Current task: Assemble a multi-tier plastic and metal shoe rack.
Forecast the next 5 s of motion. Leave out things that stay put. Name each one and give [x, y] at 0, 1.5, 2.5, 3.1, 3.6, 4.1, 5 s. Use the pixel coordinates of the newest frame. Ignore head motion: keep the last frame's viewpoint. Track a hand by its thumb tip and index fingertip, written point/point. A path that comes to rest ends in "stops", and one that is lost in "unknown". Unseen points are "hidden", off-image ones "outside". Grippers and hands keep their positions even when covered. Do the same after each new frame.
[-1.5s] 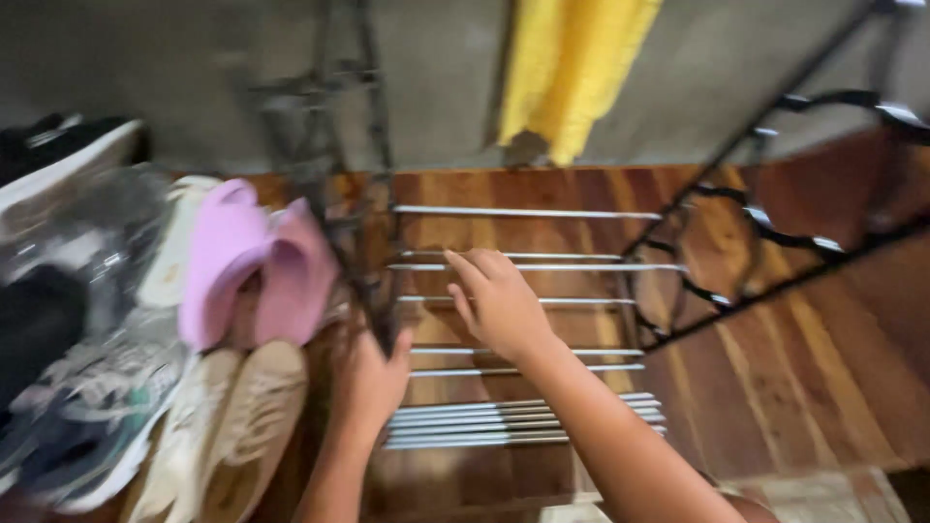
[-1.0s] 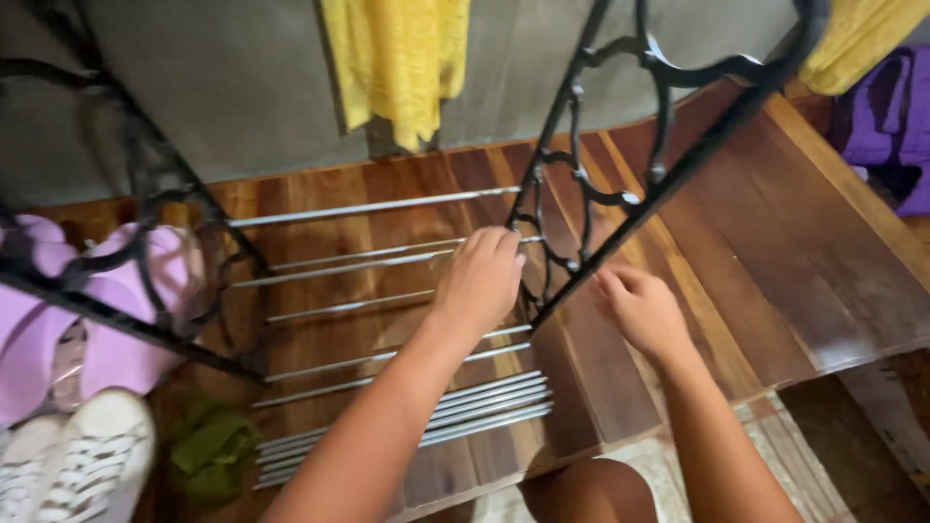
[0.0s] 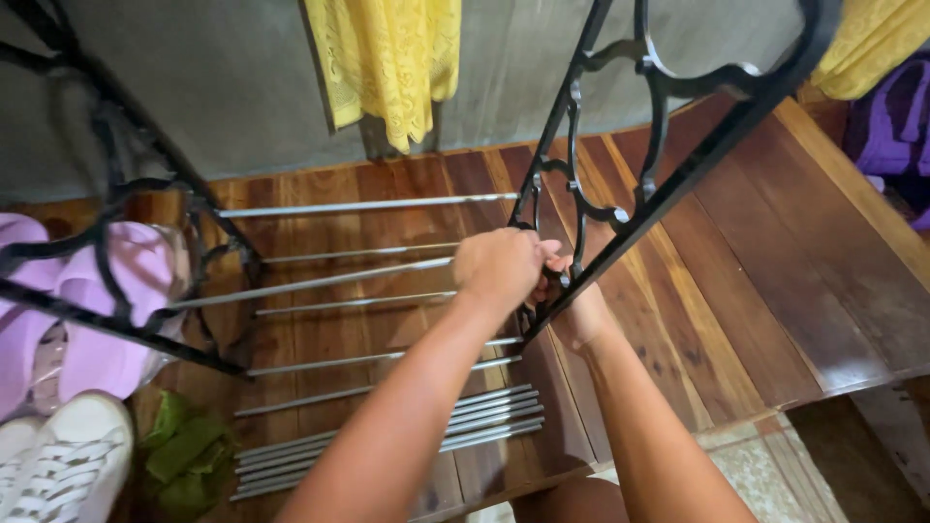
silver metal rod: [349, 276] [342, 428] [363, 385] stops
silver metal rod: [369, 205] [369, 205] [369, 205] [383, 204] [367, 195] [333, 202] [351, 224]
black ornate plastic side panel: [116, 218] [116, 218] [116, 218] [55, 168] [102, 180] [47, 204] [47, 204]
black ornate plastic side panel: [632, 153] [574, 176] [574, 176] [574, 176] [574, 176] [574, 176] [642, 174]
left hand: [544, 246]/[531, 258] [193, 433]/[200, 427] [142, 332]/[149, 321] [232, 229]/[228, 216] [237, 236]/[228, 231] [125, 390]/[128, 379] [527, 187]/[516, 187]
right hand: [553, 260]/[545, 265] [450, 435]/[447, 422] [314, 329]/[314, 318] [224, 230]/[221, 211] [215, 236]/[216, 211] [417, 274]/[413, 243] [521, 223]/[509, 202]

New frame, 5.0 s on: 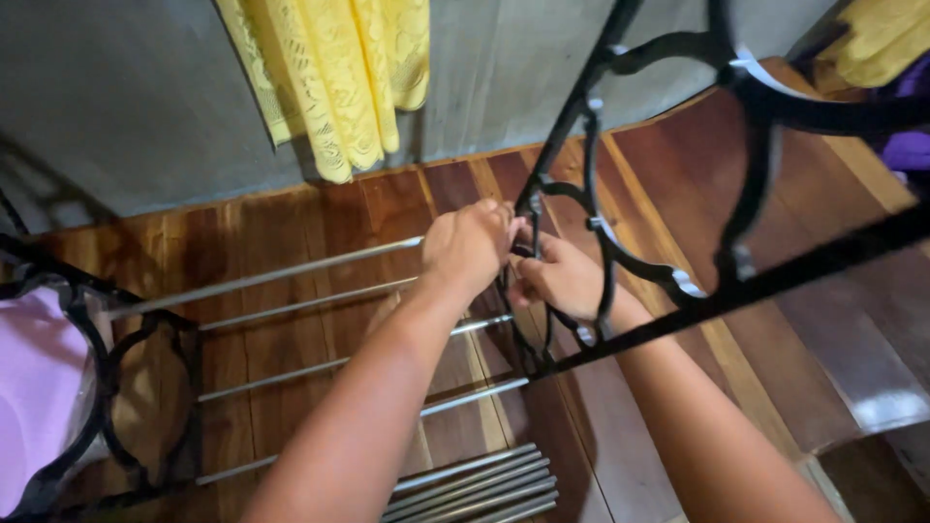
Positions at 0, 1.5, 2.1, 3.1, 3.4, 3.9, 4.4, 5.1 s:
silver metal rod: [305, 267] outside [348, 469] hidden hidden hidden hidden hidden
silver metal rod: [371, 429] [371, 429] [371, 429] [363, 429] [363, 427] [347, 430] [343, 424] [347, 415]
black ornate plastic side panel: [80, 370] [80, 370] [80, 370] outside outside outside outside outside
black ornate plastic side panel: [668, 203] [439, 343] [439, 343] [439, 343] [439, 343] [439, 343] [439, 343] [615, 264]
left hand: [520, 220]/[506, 217] outside outside/[174, 521] [177, 462]/[183, 463] [179, 452]/[185, 458] [182, 450]/[180, 479] [408, 429]/[406, 425] [498, 386]/[504, 372]
right hand: [514, 264]/[498, 234] outside [440, 476]/[442, 460] [194, 487]/[201, 466] [190, 477]/[195, 464] [191, 488]/[193, 446] [497, 402]/[485, 408] [526, 374]/[541, 382]

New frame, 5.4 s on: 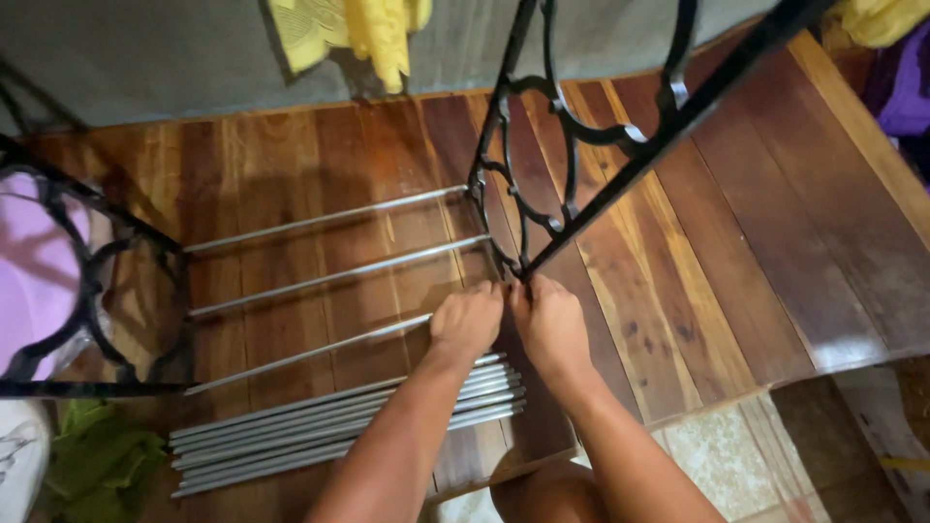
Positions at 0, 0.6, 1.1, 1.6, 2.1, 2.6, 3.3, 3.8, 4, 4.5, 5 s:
silver metal rod: [346, 341] [348, 300] [325, 289] [334, 308] [319, 347] [299, 393] [357, 369] stops
silver metal rod: [340, 276] [340, 276] [340, 276] [340, 276] [340, 276] [340, 276] [340, 276] [343, 231] [348, 233] stops
black ornate plastic side panel: [87, 269] [87, 269] [87, 269] [87, 269] [87, 269] [87, 269] [87, 269] outside outside outside outside
black ornate plastic side panel: [589, 131] [612, 129] [577, 99] [608, 83] [496, 196] stops
left hand: [488, 304]/[491, 297] [488, 302]/[492, 296] [481, 299]/[483, 299] [486, 323]/[475, 319] [475, 345]/[484, 335] [5, 358]/[9, 355] [179, 317]/[150, 301] [186, 277]/[174, 255] [184, 284]/[181, 245] [169, 279]/[173, 242] [180, 280]/[181, 250]
right hand: [515, 284]/[529, 296] [513, 279]/[524, 288] [506, 271]/[518, 282] [492, 284]/[503, 289] [449, 344]/[459, 327] [388, 408]/[381, 386] [371, 362]/[365, 343] [192, 247]/[200, 229] [193, 242]/[209, 235] [177, 236]/[203, 234] [175, 241]/[208, 240]

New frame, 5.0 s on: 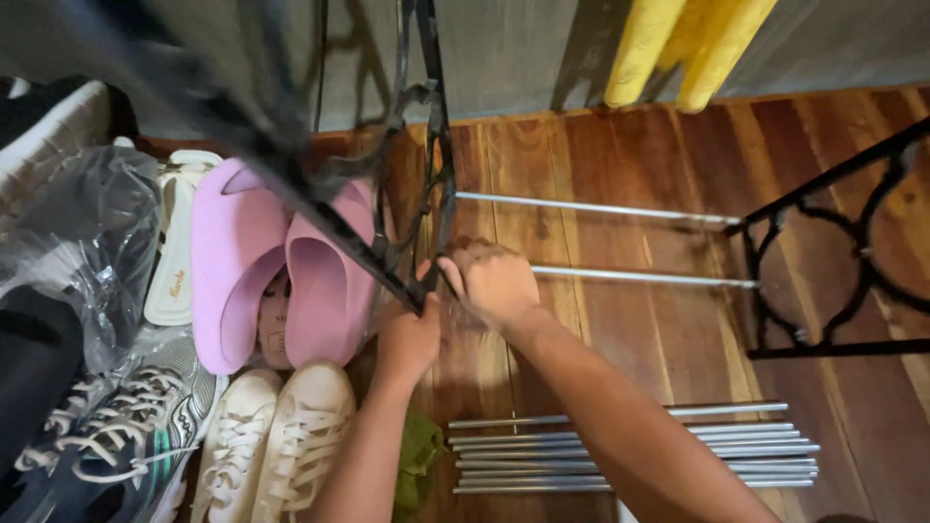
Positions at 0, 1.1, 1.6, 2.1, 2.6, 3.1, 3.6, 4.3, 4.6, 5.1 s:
silver metal rod: [603, 275] [567, 278] [580, 277] [775, 367] outside [612, 449] [607, 435] [607, 358] stops
silver metal rod: [597, 208] [597, 208] [597, 208] [597, 208] [597, 208] [597, 208] [597, 208] [592, 193] [604, 213] [616, 230]
black ornate plastic side panel: [356, 153] [384, 180] [384, 180] [384, 180] [384, 180] [384, 180] [404, 180] [339, 129] [352, 146] [346, 131]
black ornate plastic side panel: [850, 261] outside outside outside stops
left hand: [431, 296]/[430, 266] [755, 281]/[724, 284] [782, 290]/[739, 299] outside [290, 453]/[346, 448] [453, 429]/[459, 430] [458, 351]/[437, 340] [422, 252]/[417, 230] [422, 265]/[417, 239] [441, 315]/[405, 299]
right hand: [442, 261]/[461, 261] [766, 292]/[729, 301] [767, 302]/[761, 308] [909, 383]/[878, 359] outside [703, 494]/[687, 471] [631, 392]/[629, 376] [456, 192]/[460, 176] [459, 191]/[469, 188] [483, 240]/[473, 217]

